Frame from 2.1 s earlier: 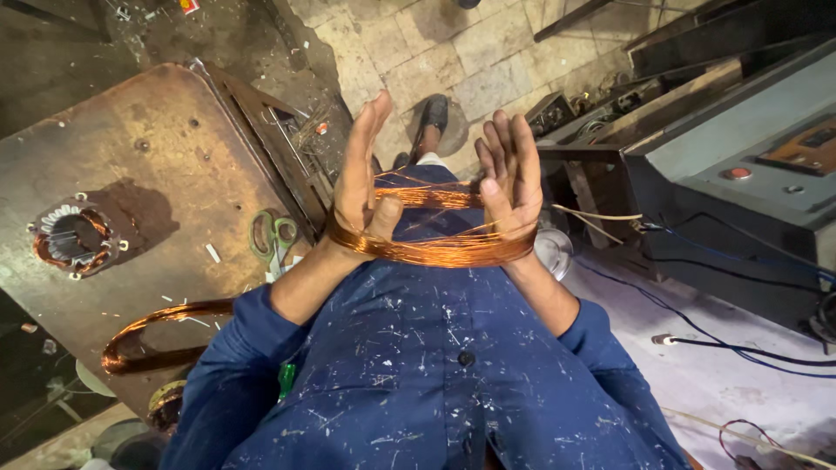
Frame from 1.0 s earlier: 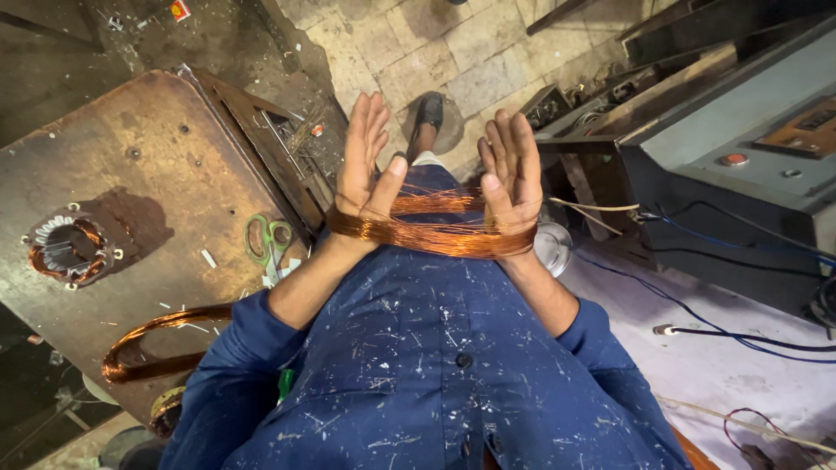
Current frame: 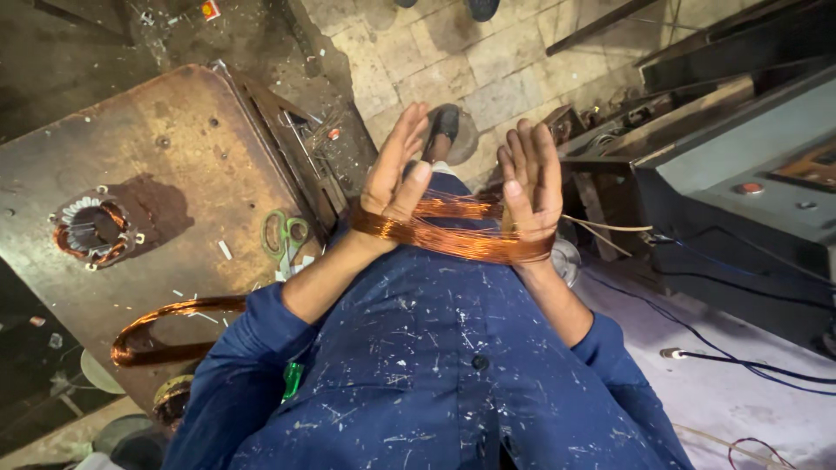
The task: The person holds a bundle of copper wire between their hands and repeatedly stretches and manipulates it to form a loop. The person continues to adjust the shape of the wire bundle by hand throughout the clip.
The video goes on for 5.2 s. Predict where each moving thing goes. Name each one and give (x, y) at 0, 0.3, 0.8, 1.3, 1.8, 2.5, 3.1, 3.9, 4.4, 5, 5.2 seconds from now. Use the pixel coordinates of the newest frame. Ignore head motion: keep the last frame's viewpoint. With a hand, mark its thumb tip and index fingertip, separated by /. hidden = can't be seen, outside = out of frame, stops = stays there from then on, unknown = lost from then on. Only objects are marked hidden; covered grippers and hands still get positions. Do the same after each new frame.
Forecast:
left hand: (424, 168)/(411, 106) (412, 162)/(401, 105) (417, 171)/(398, 114) (415, 172)/(397, 116) (413, 171)/(396, 116) (417, 173)/(399, 117) (416, 169)/(397, 111) (417, 168)/(398, 109) (414, 166)/(393, 107) (416, 160)/(395, 101) (418, 160)/(396, 100)
right hand: (511, 182)/(545, 127) (497, 179)/(530, 127) (495, 187)/(524, 137) (493, 187)/(523, 138) (491, 186)/(519, 137) (493, 188)/(520, 140) (491, 187)/(518, 138) (492, 185)/(521, 136) (491, 184)/(520, 135) (493, 178)/(524, 129) (496, 177)/(526, 127)

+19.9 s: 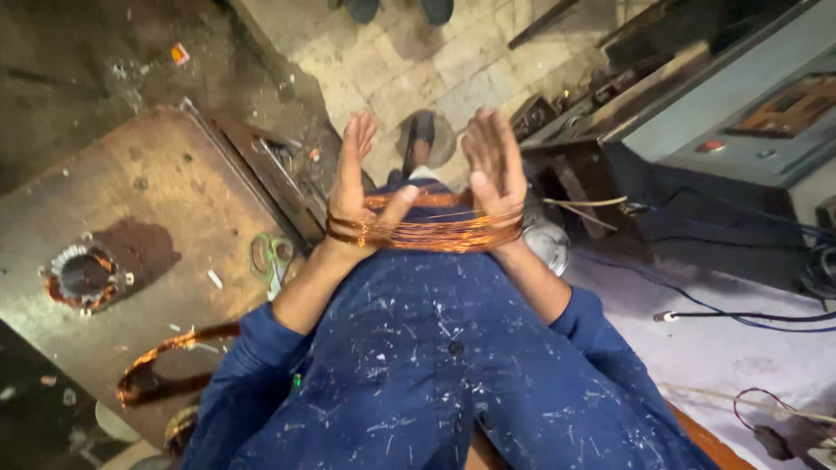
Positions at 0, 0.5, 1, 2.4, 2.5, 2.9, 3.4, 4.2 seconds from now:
copper wire coil: (425, 223) (413, 230) (432, 228) (471, 196) (471, 188) (375, 210) (307, 173) (291, 171)
left hand: (413, 194)/(352, 119) (367, 327)/(387, 160) (382, 281)/(424, 343) (538, 209)/(534, 274) (540, 204)/(535, 270) (293, 157)/(340, 195) (187, 131)/(221, 146) (216, 127)/(273, 121)
right hand: (476, 177)/(499, 117) (486, 198)/(514, 110) (524, 219)/(580, 129) (435, 120)/(415, 89) (415, 81)/(394, 52) outside outside outside

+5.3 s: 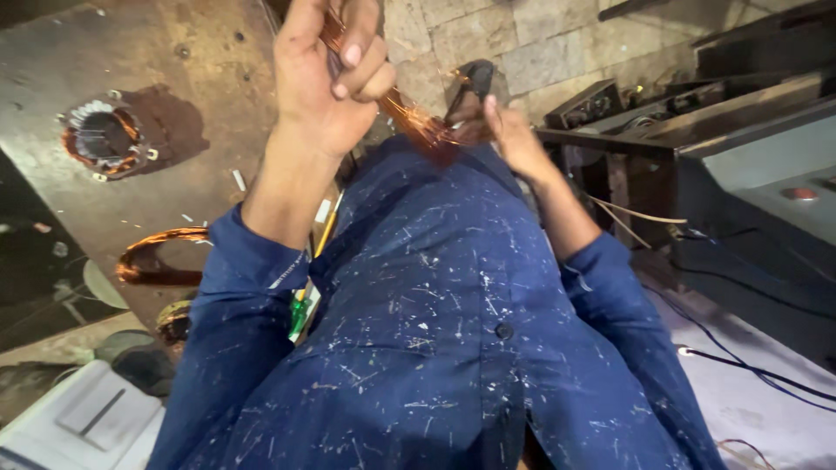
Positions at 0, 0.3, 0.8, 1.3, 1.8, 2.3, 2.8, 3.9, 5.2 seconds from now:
copper wire coil: (389, 98) (392, 74) (475, 96) (463, 59) (457, 94) (409, 27) (438, 29) (468, 84) hidden
left hand: outside/(344, 25) (404, 35)/(442, 84) (518, 116)/(534, 167) outside/(373, 15) (358, 27)/(389, 48) outside outside (404, 23)/(442, 31) (621, 96)/(623, 140)
right hand: (485, 100)/(456, 122) (520, 103)/(555, 50) (425, 67)/(418, 45) (567, 90)/(553, 41) (566, 111)/(541, 70) (596, 121)/(581, 116) (575, 89)/(617, 48) (572, 50)/(575, 43) (573, 95)/(577, 90)

